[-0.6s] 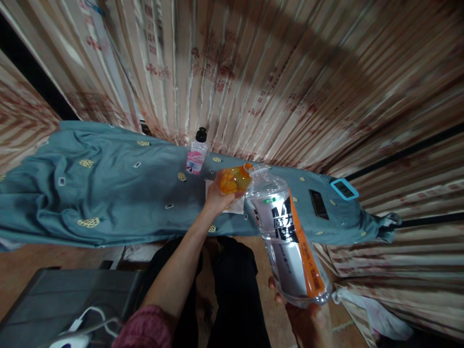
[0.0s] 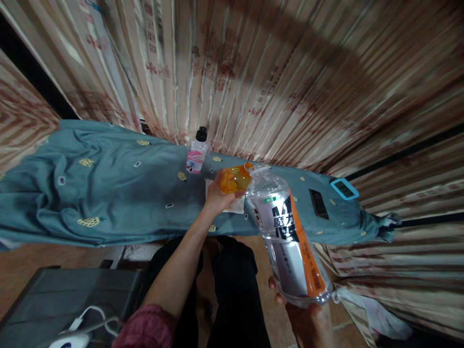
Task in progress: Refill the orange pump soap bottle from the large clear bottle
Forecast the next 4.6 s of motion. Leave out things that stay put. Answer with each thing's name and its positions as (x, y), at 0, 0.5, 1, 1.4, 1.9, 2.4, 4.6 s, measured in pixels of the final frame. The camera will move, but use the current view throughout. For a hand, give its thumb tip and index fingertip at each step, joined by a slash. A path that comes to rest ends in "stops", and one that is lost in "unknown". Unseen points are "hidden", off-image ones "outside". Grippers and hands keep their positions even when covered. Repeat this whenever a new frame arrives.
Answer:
right hand: (314, 303)/(294, 267) (314, 305)/(295, 261) (314, 303)/(294, 255) (315, 304)/(296, 255) (312, 305)/(295, 255) (313, 304)/(295, 255) (323, 310)/(295, 278)

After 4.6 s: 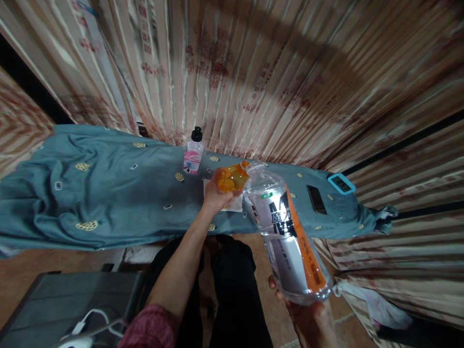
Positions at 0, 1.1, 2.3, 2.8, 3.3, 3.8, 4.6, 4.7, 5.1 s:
left hand: (240, 190)/(228, 171) (241, 192)/(230, 173) (240, 191)/(230, 173) (241, 191)/(230, 174) (231, 177)/(230, 174) (221, 171)/(230, 173) (222, 171)/(230, 173) (223, 171)/(230, 174) (227, 175)/(230, 174)
right hand: (319, 301)/(293, 272) (320, 300)/(294, 266) (320, 302)/(295, 260) (322, 302)/(293, 264) (322, 304)/(292, 272) (321, 300)/(294, 263) (322, 300)/(296, 268) stops

